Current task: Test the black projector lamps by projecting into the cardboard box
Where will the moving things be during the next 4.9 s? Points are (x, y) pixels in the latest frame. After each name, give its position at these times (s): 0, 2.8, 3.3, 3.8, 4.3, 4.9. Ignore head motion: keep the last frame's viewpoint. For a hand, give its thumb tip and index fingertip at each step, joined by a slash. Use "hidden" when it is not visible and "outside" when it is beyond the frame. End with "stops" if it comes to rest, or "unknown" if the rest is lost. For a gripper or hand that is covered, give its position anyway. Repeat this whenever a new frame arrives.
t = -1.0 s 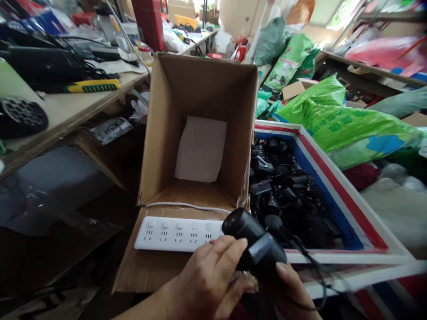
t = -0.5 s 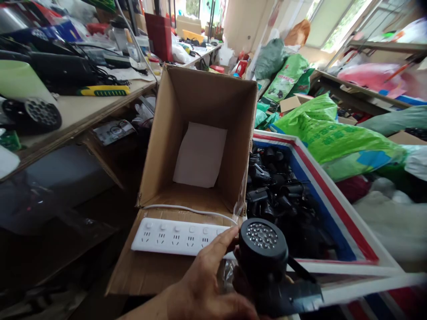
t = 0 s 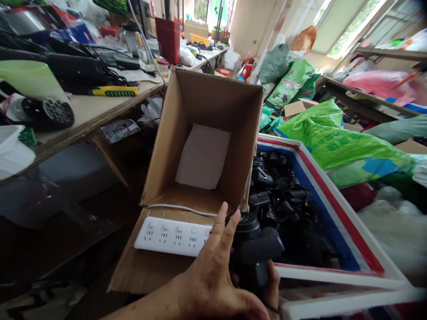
black projector lamp: hidden hidden hidden (227, 222) (222, 255) (186, 232)

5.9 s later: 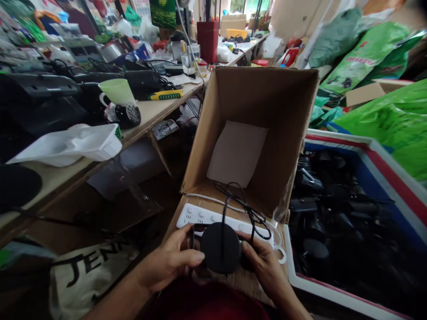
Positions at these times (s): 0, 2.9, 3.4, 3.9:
black projector lamp: (220, 247) (230, 188) (238, 196) (260, 223)
left hand: (208, 258)/(211, 230) (217, 200)/(209, 188) (226, 214)/(225, 205) (245, 251)/(258, 253)

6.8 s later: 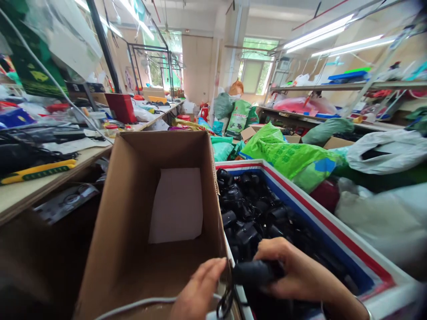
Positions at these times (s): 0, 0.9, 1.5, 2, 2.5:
black projector lamp: (257, 283) outside outside (164, 288) (134, 278)
right hand: (262, 287)/(259, 280) (233, 307)/(188, 295) outside outside/(186, 316) outside

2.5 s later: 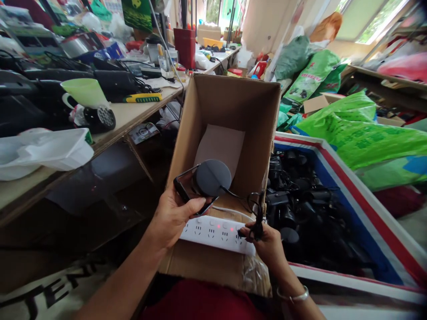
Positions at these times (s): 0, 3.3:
black projector lamp: (210, 180) (225, 200)
left hand: (207, 198)/(198, 176) (222, 226)/(220, 208)

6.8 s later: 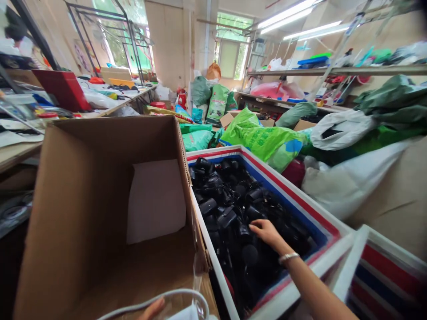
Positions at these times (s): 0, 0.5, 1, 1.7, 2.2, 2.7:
black projector lamp: hidden (227, 221) (261, 262) outside outside outside

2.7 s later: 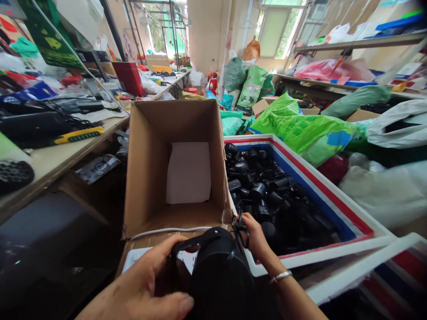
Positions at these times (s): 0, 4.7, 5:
black projector lamp: (220, 276) (199, 229) (209, 234)
left hand: (192, 297)/(206, 241) (178, 269)/(182, 235) (178, 277)/(182, 238)
right hand: (237, 224)/(234, 224) (205, 252)/(208, 229) (206, 257)/(209, 230)

